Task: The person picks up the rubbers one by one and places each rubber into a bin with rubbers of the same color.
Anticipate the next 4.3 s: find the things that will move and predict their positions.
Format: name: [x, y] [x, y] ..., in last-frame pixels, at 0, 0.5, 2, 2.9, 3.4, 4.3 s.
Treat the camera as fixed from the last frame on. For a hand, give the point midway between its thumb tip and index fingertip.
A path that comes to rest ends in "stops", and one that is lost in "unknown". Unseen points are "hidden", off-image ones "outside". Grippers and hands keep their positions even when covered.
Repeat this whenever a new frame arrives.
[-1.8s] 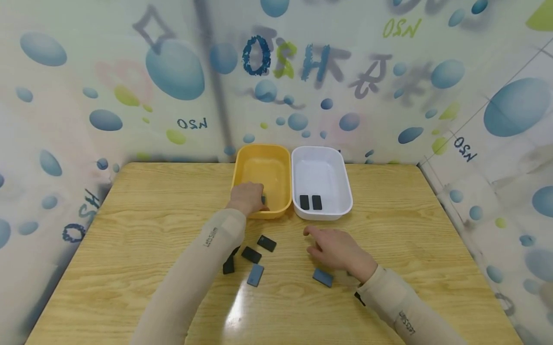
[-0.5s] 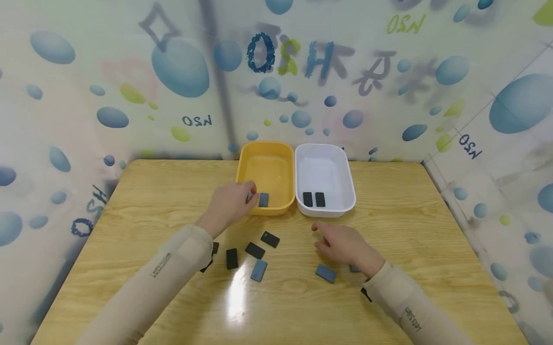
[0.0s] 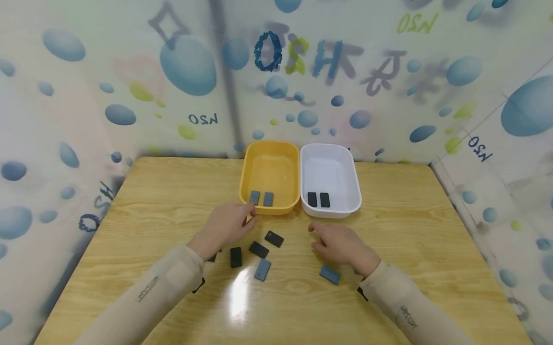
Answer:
black rubber: [274, 239] [274, 239] [270, 239] [273, 233] [282, 230] [307, 207]
left hand: [251, 219] [243, 228] [241, 237] stops
right hand: [307, 238] [294, 239] [267, 240] [269, 235] [278, 233] [303, 209]

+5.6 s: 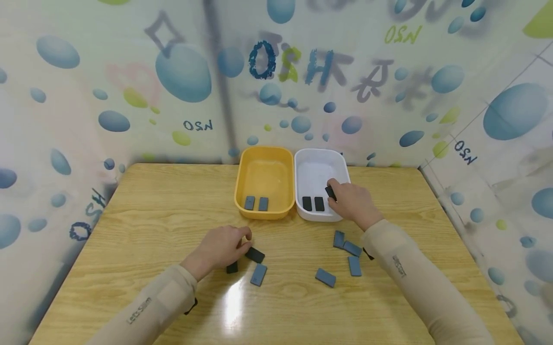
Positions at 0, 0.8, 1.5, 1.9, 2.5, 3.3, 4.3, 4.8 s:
left hand: [245, 245] [244, 245] [243, 246] [243, 246] [243, 245] [242, 245] [233, 235] [211, 224]
right hand: [326, 193] [325, 205] [329, 202] [327, 205] [327, 206] [328, 205] [332, 206] [329, 219]

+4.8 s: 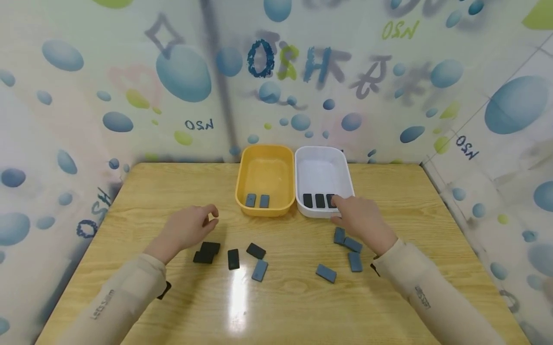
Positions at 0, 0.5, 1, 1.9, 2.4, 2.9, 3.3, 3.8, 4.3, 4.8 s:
blue rubber: [259, 270] [259, 270] [259, 270] [259, 270] [263, 268] [263, 269] [262, 271] [262, 271] [264, 260] [266, 248]
left hand: [212, 221] [209, 229] [235, 249] [262, 270] [263, 270] [262, 270] [262, 271] [263, 270] [262, 261] [267, 248]
right hand: [328, 215] [312, 235] [306, 242] [309, 246] stops

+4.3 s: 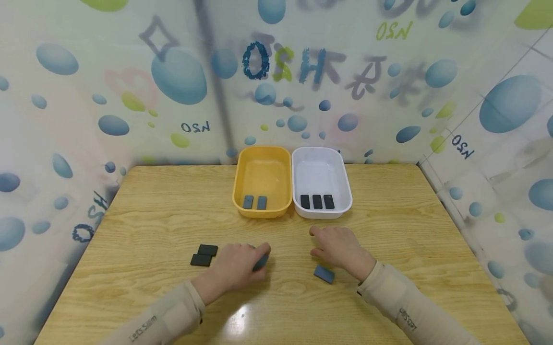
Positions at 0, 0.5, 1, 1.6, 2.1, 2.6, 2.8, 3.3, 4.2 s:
blue rubber: [261, 262] [263, 249] [264, 222] [271, 199] [272, 190] [273, 191] [273, 193] [276, 195] [278, 197]
left hand: [259, 263] [264, 250] [266, 223] [271, 200] [272, 192] [272, 192] [273, 195] [274, 198] [276, 201]

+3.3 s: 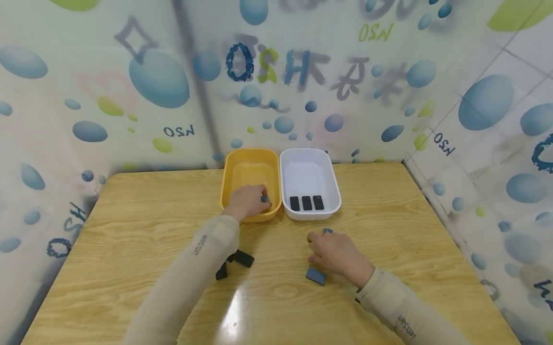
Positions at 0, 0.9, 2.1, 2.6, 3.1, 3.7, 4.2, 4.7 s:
left hand: [263, 201] [265, 204] [250, 186] [237, 221] [228, 239] [203, 239] [200, 239] [199, 240]
right hand: [305, 252] [305, 253] [310, 247] [322, 247] [325, 246] [292, 256] [258, 262] [237, 260]

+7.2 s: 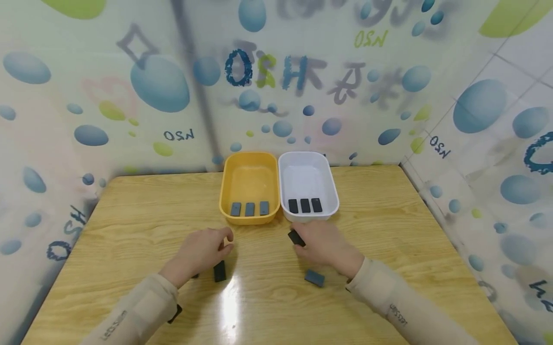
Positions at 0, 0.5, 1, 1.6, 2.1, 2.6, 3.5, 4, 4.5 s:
black rubber: [296, 239] [307, 219] [310, 199] [304, 188] [294, 186] [290, 187] stops
left hand: [227, 245] [239, 249] [243, 250] [255, 253] [261, 256] [261, 257] [259, 257] stops
right hand: [290, 240] [298, 221] [302, 203] [297, 191] [289, 191] [285, 191] [282, 193] [286, 186] [298, 187]

